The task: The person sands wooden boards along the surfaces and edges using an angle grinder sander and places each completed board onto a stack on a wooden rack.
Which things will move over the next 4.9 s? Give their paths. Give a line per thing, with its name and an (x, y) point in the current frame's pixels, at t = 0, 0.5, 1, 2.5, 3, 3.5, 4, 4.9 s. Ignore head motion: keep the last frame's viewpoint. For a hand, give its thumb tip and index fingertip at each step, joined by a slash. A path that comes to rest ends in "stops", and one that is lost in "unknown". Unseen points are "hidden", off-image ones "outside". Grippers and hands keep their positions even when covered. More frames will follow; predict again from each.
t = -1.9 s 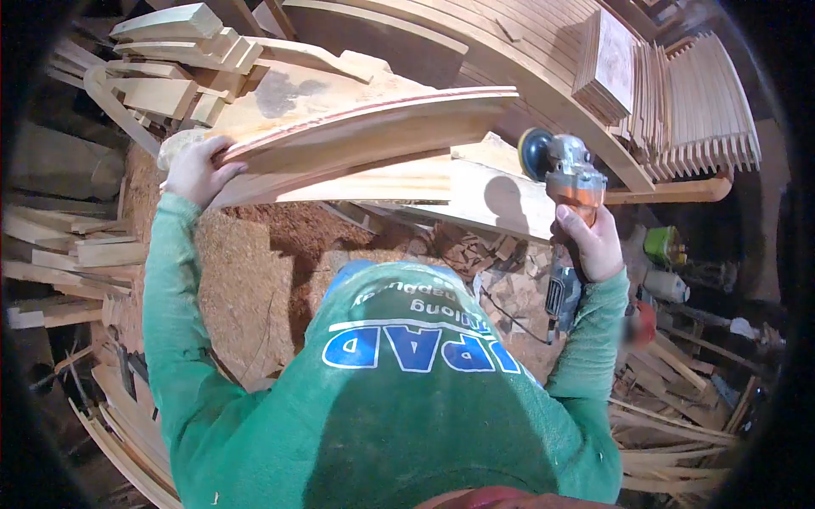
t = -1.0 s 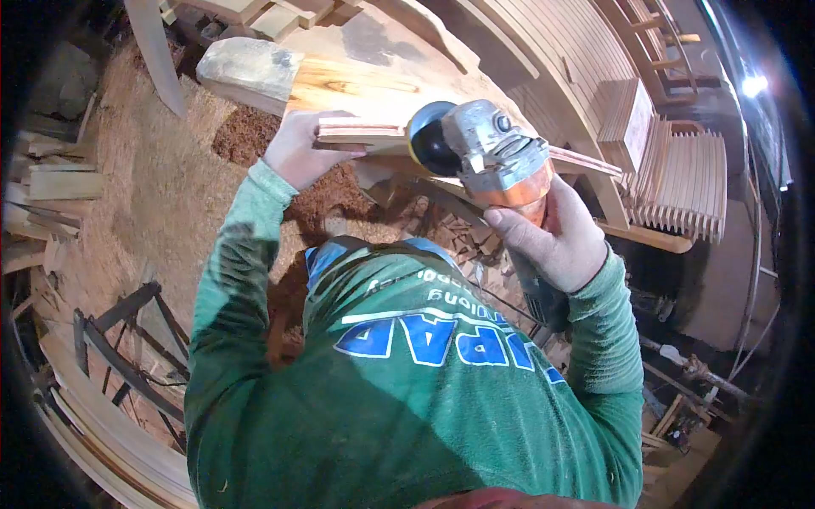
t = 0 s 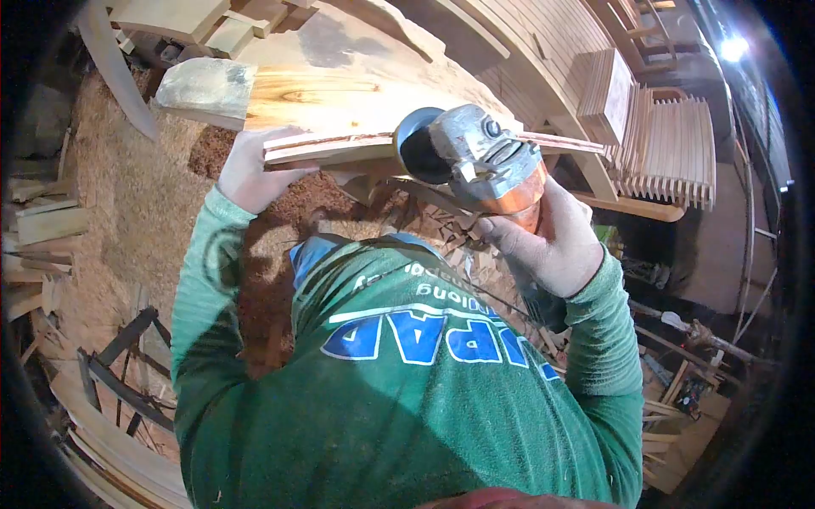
orange and grey angle grinder: (503, 191) (586, 190) (634, 187) (467, 192) (604, 192) (637, 195) (598, 247) (593, 255)
curved wooden board with dark grain: (427, 150) (443, 149) (440, 149) (451, 144) (426, 149) (447, 139) (518, 134) (447, 148)
left hand: (312, 168)/(310, 141) (300, 168)/(299, 145) (288, 171)/(285, 148) (308, 167)/(308, 143) (295, 169)/(293, 148) (296, 178)/(285, 158) (480, 129)/(483, 101) (421, 188)/(459, 171)
right hand: (486, 228)/(497, 180) (573, 206)/(573, 177) (628, 185)/(626, 192) (457, 230)/(474, 167) (596, 201)/(593, 182) (633, 187)/(627, 186) (596, 246)/(589, 240) (589, 257)/(586, 247)

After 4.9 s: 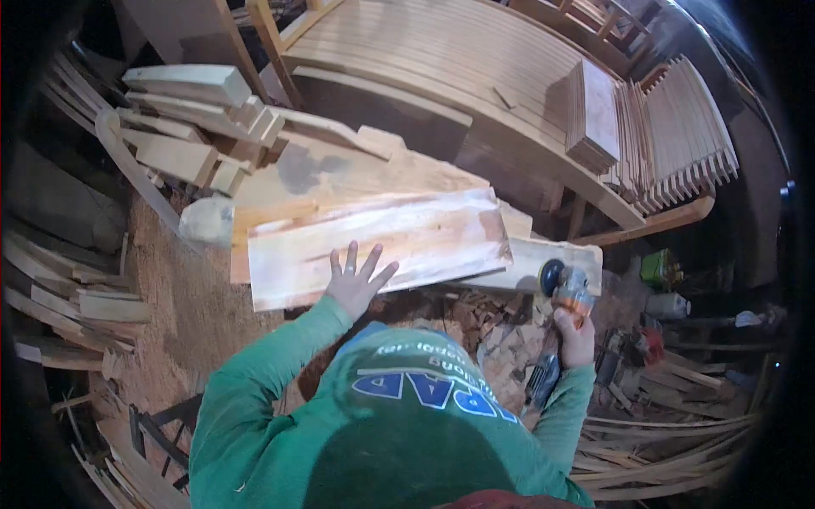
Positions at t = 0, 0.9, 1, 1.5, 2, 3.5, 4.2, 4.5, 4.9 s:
orange and grey angle grinder: (569, 308) (462, 250) (434, 246) (277, 272) (204, 297) (551, 209) (317, 268) (219, 298) (219, 300)
curved wooden board with dark grain: (379, 244) (328, 247) (313, 251) (273, 260) (266, 263) (358, 243) (288, 257) (274, 258) (306, 249)
left hand: (365, 284)/(394, 262) (245, 277)/(241, 256) (221, 285)/(218, 270) (228, 289)/(223, 270) (226, 287)/(223, 272) (226, 289)/(220, 277) (230, 287)/(223, 269) stops
right hand: (560, 312)/(562, 301) (442, 262)/(460, 243) (413, 262)/(435, 242) (263, 295)/(282, 254) (199, 319)/(207, 281) (534, 213)/(543, 210) (307, 290)/(319, 246) (212, 321)/(224, 276) (210, 325)/(239, 287)

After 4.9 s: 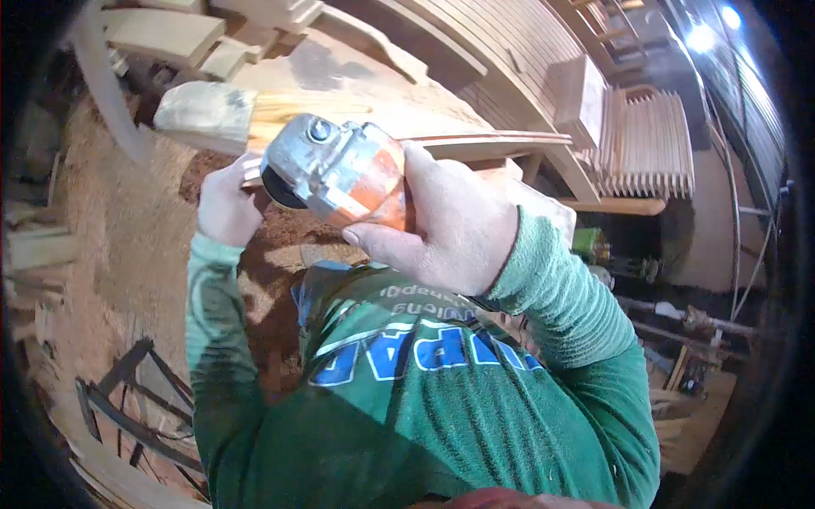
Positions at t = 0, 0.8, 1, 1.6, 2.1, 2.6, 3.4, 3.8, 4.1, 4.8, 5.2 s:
orange and grey angle grinder: (369, 197) (611, 180) (616, 178) (612, 168) (575, 168) (418, 184) (593, 170) (611, 170) (618, 194) (615, 227) (605, 244)
curved wooden board with dark grain: (420, 150) (406, 160) (404, 156) (398, 165) (399, 160) (419, 153) (400, 160) (408, 157) (415, 157) (527, 148) (442, 139)
left hand: (270, 184)/(273, 161) (252, 196)/(246, 177) (247, 196)/(240, 178) (249, 196)/(243, 178) (273, 189)/(263, 173) (278, 187)/(273, 165) (263, 194)/(257, 174) (259, 194)/(252, 177) (257, 195)/(241, 168) (505, 169)/(510, 116) (435, 107)/(414, 86)
right hand: (362, 238)/(398, 180) (598, 182)/(595, 180) (602, 178)/(598, 174) (597, 175)/(591, 167) (562, 180)/(559, 161) (413, 224)/(428, 159) (578, 177)/(578, 159) (600, 172)/(595, 166) (613, 181)/(607, 184) (614, 218)/(602, 214) (600, 240)/(591, 236)

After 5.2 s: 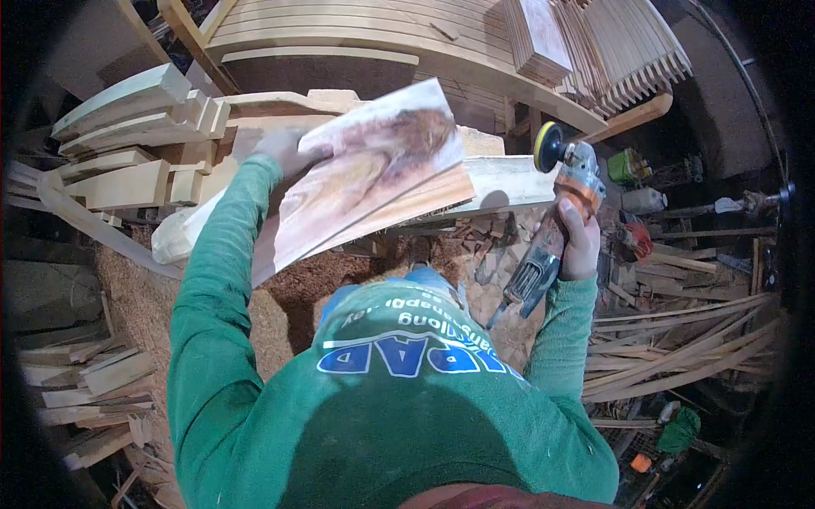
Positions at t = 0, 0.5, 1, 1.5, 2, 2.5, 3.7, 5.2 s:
orange and grey angle grinder: (569, 206) (520, 167) (364, 164) (292, 202) (298, 234) (276, 200) (261, 217) (261, 217)
curved wooden board with dark grain: (350, 178) (337, 196) (337, 196) (346, 191) (371, 191) (435, 208) (482, 183) (557, 28)
left hand: (330, 152)/(312, 139) (492, 244)/(497, 242) (399, 234)/(396, 212) (345, 238)/(320, 231) (358, 257)/(331, 265) (298, 253)/(265, 244) (438, 181)/(435, 185) (434, 153)/(415, 136)
right hand: (567, 201)/(560, 197) (519, 162)/(507, 161) (385, 173)/(383, 154) (434, 127)/(444, 126) (460, 119)/(460, 125) (560, 208)/(555, 226) (599, 203)/(587, 212) (570, 61)/(565, 60)

